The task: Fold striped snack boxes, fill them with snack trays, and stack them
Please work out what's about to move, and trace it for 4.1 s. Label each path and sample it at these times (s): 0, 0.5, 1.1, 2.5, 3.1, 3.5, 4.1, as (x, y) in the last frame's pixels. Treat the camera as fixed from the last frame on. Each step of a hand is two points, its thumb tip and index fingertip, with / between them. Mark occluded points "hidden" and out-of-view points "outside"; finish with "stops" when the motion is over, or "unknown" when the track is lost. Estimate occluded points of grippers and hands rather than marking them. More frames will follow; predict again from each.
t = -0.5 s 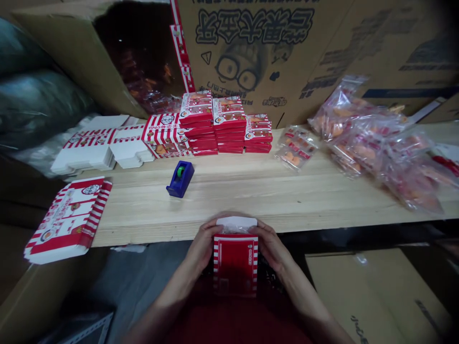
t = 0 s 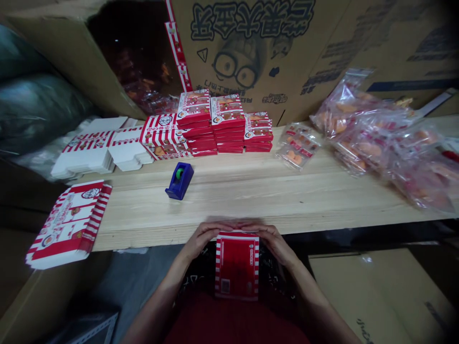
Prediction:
right hand: (253, 232)/(247, 230) (246, 233)/(243, 233) (241, 230)/(237, 226) (240, 233)/(238, 227) (248, 231)/(242, 224) unknown

